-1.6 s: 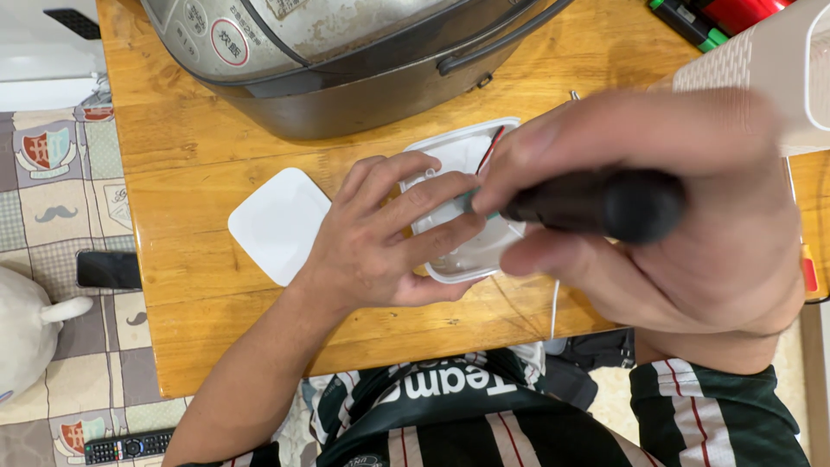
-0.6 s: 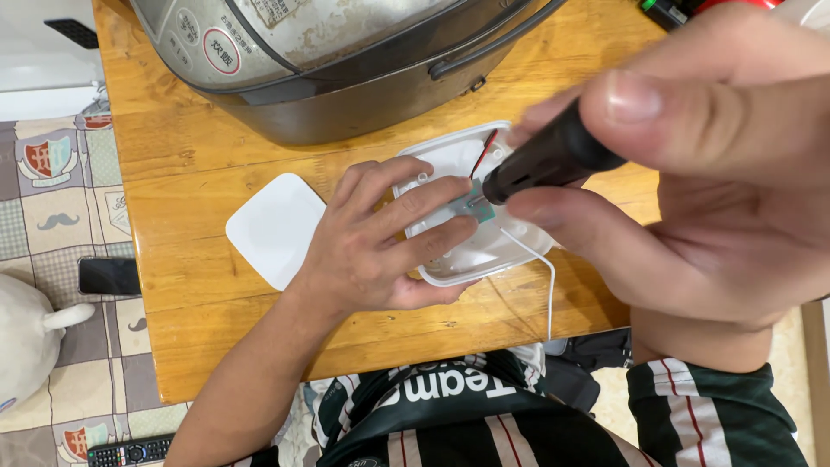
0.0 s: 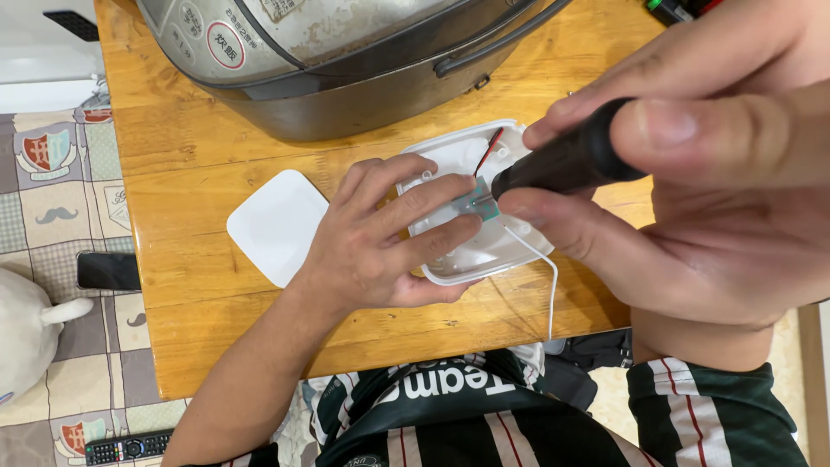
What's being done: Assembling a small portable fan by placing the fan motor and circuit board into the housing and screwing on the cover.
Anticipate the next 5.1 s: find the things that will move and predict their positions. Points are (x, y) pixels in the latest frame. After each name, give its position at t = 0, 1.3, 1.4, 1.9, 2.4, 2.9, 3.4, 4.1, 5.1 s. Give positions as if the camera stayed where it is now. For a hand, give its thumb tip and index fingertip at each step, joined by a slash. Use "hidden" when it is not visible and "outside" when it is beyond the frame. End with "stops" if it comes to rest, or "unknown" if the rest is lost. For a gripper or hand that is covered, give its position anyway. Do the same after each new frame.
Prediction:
black-handled screwdriver: (560, 158) (558, 152) (555, 159) (551, 169) (558, 173) (548, 168) (552, 156) (537, 181) (542, 191)
left hand: (469, 296)/(470, 224) (464, 302)/(469, 225) (465, 300)/(466, 226) (459, 303)/(465, 227) (466, 297)/(464, 226) (466, 294)/(464, 225) (471, 291)/(465, 224) (475, 286)/(467, 223) (479, 279)/(468, 220)
right hand: (550, 188)/(513, 113) (544, 186)/(505, 125) (553, 193)/(514, 134) (538, 189)/(501, 136) (537, 193)/(496, 143) (564, 183)/(523, 138) (566, 189)/(539, 151) (572, 176)/(504, 159) (548, 233)/(625, 249)

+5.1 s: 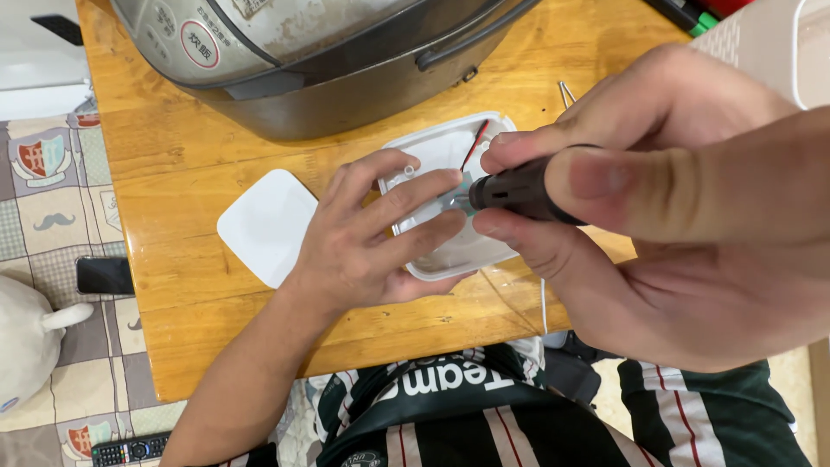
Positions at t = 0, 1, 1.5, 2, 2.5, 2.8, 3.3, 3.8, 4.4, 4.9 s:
black-handled screwdriver: (521, 191) (527, 258) (599, 275) (647, 143) (617, 139) (575, 138) (582, 156) (581, 154) (583, 143) (609, 185)
white fan housing: (456, 200) (453, 190) (444, 187) (445, 192) (443, 193) (444, 191) (446, 194) (465, 196) (462, 194) (440, 188)
white power cable: (543, 298) (558, 325) (554, 257) (638, 206) (625, 209) (585, 230) (569, 237) (574, 238) (569, 236) (486, 300)
left hand: (466, 280)/(454, 221) (413, 217)/(413, 181) (395, 211)/(401, 183) (391, 214)/(403, 184) (391, 217)/(396, 183) (392, 214)/(396, 184) (391, 218)/(399, 184) (454, 267)/(397, 144) (450, 288)/(414, 138) (374, 260)/(361, 113)
right hand: (527, 232)/(606, 246) (549, 272)/(526, 222) (645, 262)/(559, 256) (621, 145)/(599, 146) (598, 153)/(597, 168) (564, 155)/(568, 172) (559, 174)/(551, 172) (569, 165)/(590, 179) (568, 158)/(543, 152) (552, 205)/(500, 80)

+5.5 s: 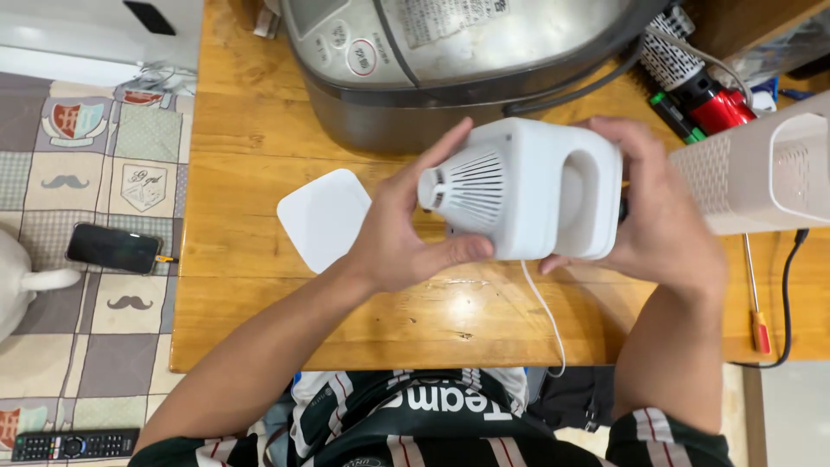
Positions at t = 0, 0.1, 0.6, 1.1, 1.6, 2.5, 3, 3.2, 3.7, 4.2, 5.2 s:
black-handled screwdriver: (624, 208) (608, 211) (551, 226) (558, 212) (555, 211) (580, 232) (517, 297) (512, 296) (508, 302) (511, 302) (526, 293)
white fan housing: (545, 189) (540, 191) (527, 217) (489, 222) (498, 225) (489, 216) (495, 208) (489, 218) (486, 241) (478, 239) (475, 222)
white vented fan cover: (469, 188) (474, 191) (480, 191) (491, 206) (434, 192) (373, 185) stops
black square fan motor: hidden hidden hidden hidden (493, 212) (493, 212) (501, 205) (496, 215) (495, 231) (478, 238) (472, 222)
white power cable: (549, 311) (549, 311) (549, 311) (549, 311) (549, 311) (549, 311) (513, 323) (509, 325) (518, 333) (525, 335) (518, 321)
left hand: (490, 251)/(462, 122) (495, 270)/(468, 124) (498, 258)/(478, 137) (494, 269)/(489, 160) (435, 270)/(447, 143) (478, 276)/(489, 166) (506, 288)/(483, 162) (490, 297)/(473, 153) (490, 308)/(501, 166) (474, 306)/(499, 183) (476, 299)/(482, 163)
right hand: (546, 271)/(595, 123) (531, 278)/(581, 134) (504, 276)/(519, 163) (534, 228)/(529, 192) (533, 226)/(526, 182) (539, 275)/(552, 241) (508, 314)/(517, 307) (495, 321)/(500, 306) (498, 324)/(509, 297) (507, 324)/(510, 311) (518, 317)/(525, 316)

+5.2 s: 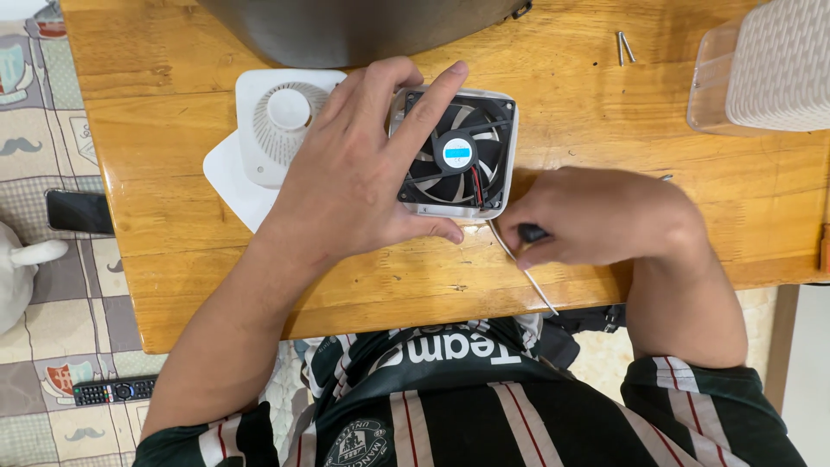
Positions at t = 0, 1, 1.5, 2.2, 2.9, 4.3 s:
black-handled screwdriver: (532, 233) (528, 228) (597, 159) (601, 156) (601, 160) (591, 203)
white fan housing: (454, 158) (445, 147) (479, 165) stops
black square fan motor: (456, 152) (446, 143) (479, 157) (479, 153) (481, 152) (462, 133)
left hand: (466, 252)/(452, 70) (466, 242)/(441, 64) (484, 266)/(467, 81) (498, 223)/(480, 91) (500, 228)/(471, 81) (487, 206)/(438, 68)
right hand: (522, 263)/(531, 260) (510, 254)/(523, 243) (518, 235)/(526, 116) (522, 230)/(537, 95) (522, 211)/(531, 121) (512, 213)/(534, 212)

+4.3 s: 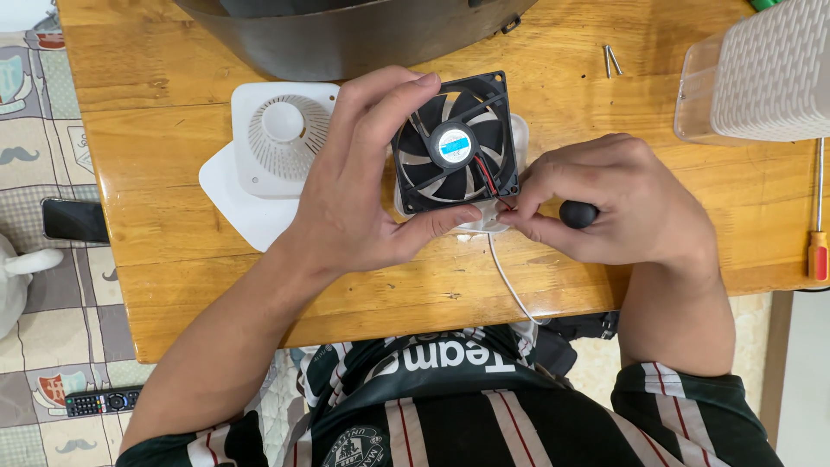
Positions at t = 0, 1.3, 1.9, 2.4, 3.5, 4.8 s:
black-handled screwdriver: (578, 213) (595, 184) (588, 176) (586, 165) (580, 174) (612, 159)
black square fan motor: (454, 144) (460, 157) (465, 159) (468, 165) stops
left hand: (477, 216)/(428, 83) (483, 223)/(444, 96) (482, 225)/(458, 107) (483, 226)/(470, 120) (485, 231)/(477, 125) (485, 229)/(477, 126)
right hand: (503, 222)/(524, 221) (518, 195)/(530, 186) (515, 193)/(529, 185) (512, 198)/(525, 188) (515, 210)/(530, 200) (524, 191)/(560, 183)

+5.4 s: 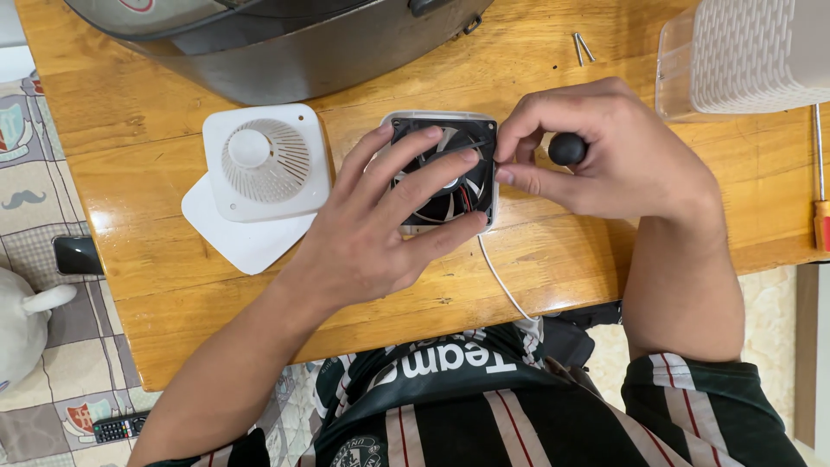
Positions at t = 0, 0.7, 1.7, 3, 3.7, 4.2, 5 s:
black-handled screwdriver: (567, 149) (565, 148) (573, 100) (602, 192) (630, 157) (574, 154) (543, 160)
white vented fan cover: (265, 161) (265, 161) (263, 162) (456, 227) (450, 150) (448, 161) (443, 166)
left hand: (480, 211)/(483, 203) (486, 232)/(471, 221) (281, 226)/(249, 127) (416, 315)/(397, 179) (408, 297)/(340, 100) (439, 252)/(374, 81) (434, 251)/(386, 87)
right hand: (492, 173)/(503, 160) (493, 174)/(504, 159) (504, 83)/(527, 88) (538, 289)/(535, 151) (528, 244)/(551, 128) (494, 249)/(485, 98) (489, 252)/(462, 116)

